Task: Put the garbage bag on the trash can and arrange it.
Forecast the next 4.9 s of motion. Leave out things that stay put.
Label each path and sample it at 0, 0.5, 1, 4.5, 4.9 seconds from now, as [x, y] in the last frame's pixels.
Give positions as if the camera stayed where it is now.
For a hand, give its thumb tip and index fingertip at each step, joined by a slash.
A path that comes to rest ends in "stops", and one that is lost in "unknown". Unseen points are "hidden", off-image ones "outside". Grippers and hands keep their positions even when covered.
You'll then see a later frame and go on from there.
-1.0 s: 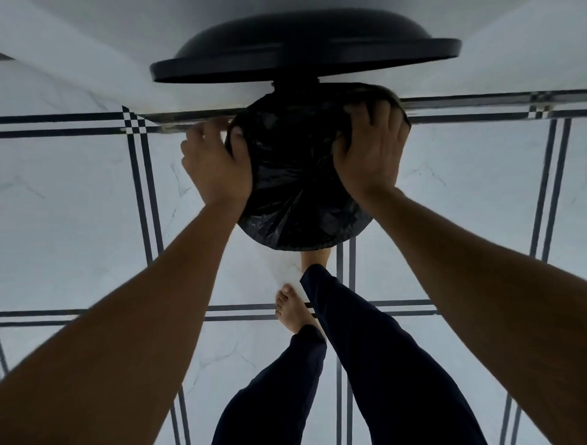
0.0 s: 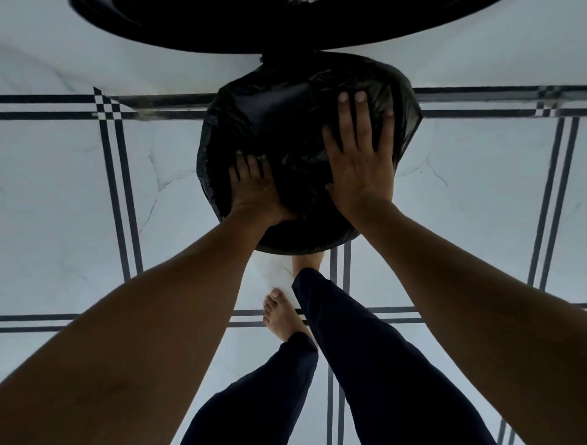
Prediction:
left hand: [305, 211]/[261, 153] [302, 182]/[294, 153] [298, 157]/[290, 145] [202, 230]/[216, 219] [193, 164]/[216, 169]
right hand: [324, 178]/[329, 115] [333, 151]/[335, 108] [309, 149]/[334, 103] [411, 205]/[395, 204] [407, 162]/[395, 160]

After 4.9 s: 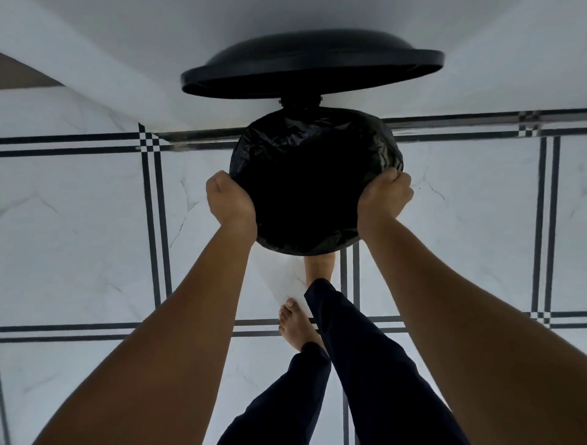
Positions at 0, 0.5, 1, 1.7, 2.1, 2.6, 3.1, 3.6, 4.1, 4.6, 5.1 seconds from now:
black trash can lid: [312, 64] [312, 64] [312, 64] [312, 64] [312, 64] [312, 64] [312, 64] [312, 64] [313, 72] [313, 161] [310, 175]
left hand: [227, 182]/[244, 186] [235, 181]/[245, 179] [237, 163]/[239, 165] [251, 115]/[253, 138] [226, 114]/[237, 137] [230, 151]/[246, 162] [240, 150]/[229, 151] [296, 192]/[279, 166] [278, 82]/[262, 23] [295, 193]/[289, 158] [300, 229]/[292, 195]
right hand: [398, 176]/[389, 176] [395, 166]/[391, 177] [378, 129]/[372, 141] [352, 97]/[349, 123] [381, 94]/[374, 115] [392, 139]/[375, 153] [375, 123]/[380, 127] [325, 185]/[335, 148] [354, 90]/[369, 17] [336, 192]/[340, 156] [321, 230]/[325, 197]

